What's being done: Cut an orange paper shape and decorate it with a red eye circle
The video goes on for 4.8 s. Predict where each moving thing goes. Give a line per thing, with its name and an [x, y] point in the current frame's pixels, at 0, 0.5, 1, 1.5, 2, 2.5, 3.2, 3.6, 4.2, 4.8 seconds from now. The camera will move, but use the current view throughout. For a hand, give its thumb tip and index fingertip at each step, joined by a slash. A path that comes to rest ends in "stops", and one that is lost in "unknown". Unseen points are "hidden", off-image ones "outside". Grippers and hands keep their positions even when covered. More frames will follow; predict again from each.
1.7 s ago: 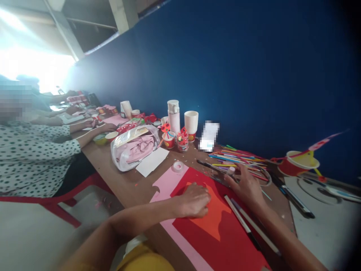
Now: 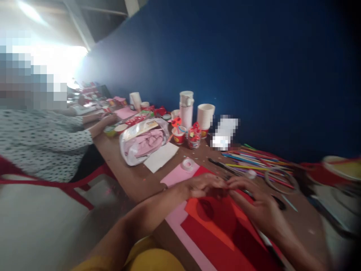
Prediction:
small red paper eye circle: hidden [228, 186] [227, 183] [228, 189] [212, 213] [211, 211] [215, 207] [214, 208] stops
left hand: [228, 185]/[226, 190] [228, 186]/[223, 190] [228, 182]/[227, 189] [206, 212]/[211, 208] [203, 224]/[208, 216] [202, 224]/[206, 212] [201, 209]/[208, 209] [207, 209]/[210, 206] [208, 205]/[209, 210] [207, 204]/[206, 210]
right hand: [230, 190]/[229, 191] [231, 189]/[231, 190] [233, 184]/[232, 187] [230, 189]/[231, 193] [221, 228]/[219, 230] [220, 230]/[214, 225] [221, 204]/[220, 208] [220, 210]/[221, 214] [218, 207]/[217, 211] [215, 243]/[214, 238]

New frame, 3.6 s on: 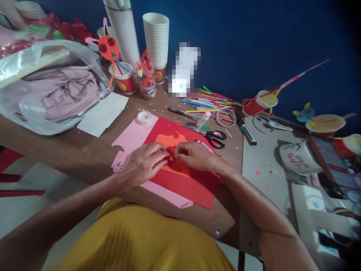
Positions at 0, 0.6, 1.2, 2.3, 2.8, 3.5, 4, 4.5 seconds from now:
right hand: [178, 155]/[178, 159] [176, 154]/[175, 157] [173, 183]/[173, 179] [172, 183]/[172, 178] [171, 183]/[172, 178] [174, 183]/[174, 178] stops

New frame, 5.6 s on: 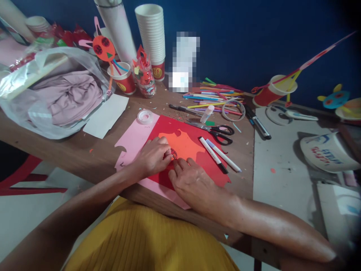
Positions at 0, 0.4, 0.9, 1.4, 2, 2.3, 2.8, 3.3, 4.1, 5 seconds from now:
left hand: [171, 154]/[167, 160] [170, 154]/[167, 160] [170, 154]/[167, 160] [170, 154]/[166, 160] [171, 154]/[166, 160] [170, 154]/[168, 158] [165, 164]/[175, 157] [162, 165]/[172, 159] [162, 167]/[171, 161] [163, 164]/[170, 161]

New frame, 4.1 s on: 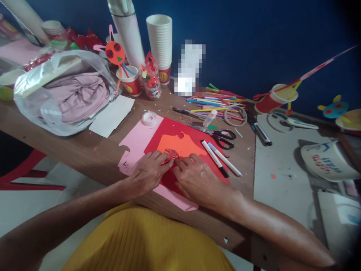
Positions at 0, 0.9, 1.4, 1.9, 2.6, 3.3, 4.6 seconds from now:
left hand: [165, 168]/[173, 162] [166, 165]/[172, 162] [169, 166]/[174, 161] [170, 167]/[173, 162] [170, 168]/[173, 160] [168, 167]/[173, 163] [174, 161]/[173, 160]
right hand: [177, 177]/[178, 172] [182, 176]/[181, 175] [180, 176]/[179, 174] [184, 167]/[181, 165] [188, 155]/[180, 156] [187, 156]/[179, 156] [186, 155]/[177, 155]

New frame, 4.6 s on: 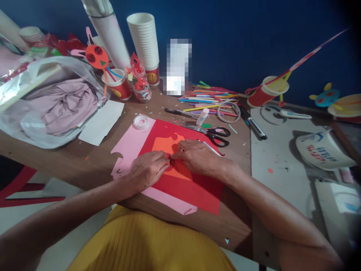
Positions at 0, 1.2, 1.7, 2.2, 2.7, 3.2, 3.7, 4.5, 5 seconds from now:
left hand: [169, 165]/[168, 164] [168, 164]/[167, 167] [165, 167]/[168, 166] [165, 167]/[167, 167] [160, 166]/[168, 166] [162, 171]/[165, 170] [164, 174]/[168, 167] [157, 173]/[164, 169] [161, 189]/[161, 172]
right hand: [180, 157]/[172, 158] [181, 157]/[173, 160] [180, 157]/[174, 160] [183, 161]/[176, 163] [181, 165]/[181, 166] [180, 164]/[179, 166] [183, 163]/[176, 165] [185, 156]/[176, 156] [184, 153]/[177, 153]

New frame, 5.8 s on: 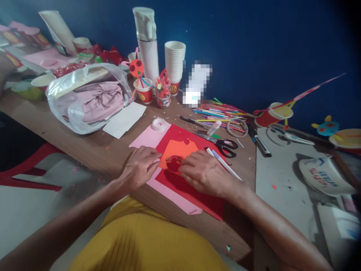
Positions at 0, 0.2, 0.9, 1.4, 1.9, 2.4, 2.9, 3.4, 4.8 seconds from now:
left hand: [158, 161]/[162, 157] [164, 163]/[166, 156] [169, 161]/[169, 157] [170, 161]/[169, 158] [166, 167]/[169, 160] [167, 172]/[170, 163] [168, 171]/[171, 162] [168, 171]/[171, 162] [170, 172]/[171, 164]
right hand: [184, 172]/[182, 173] [182, 179]/[184, 179] stops

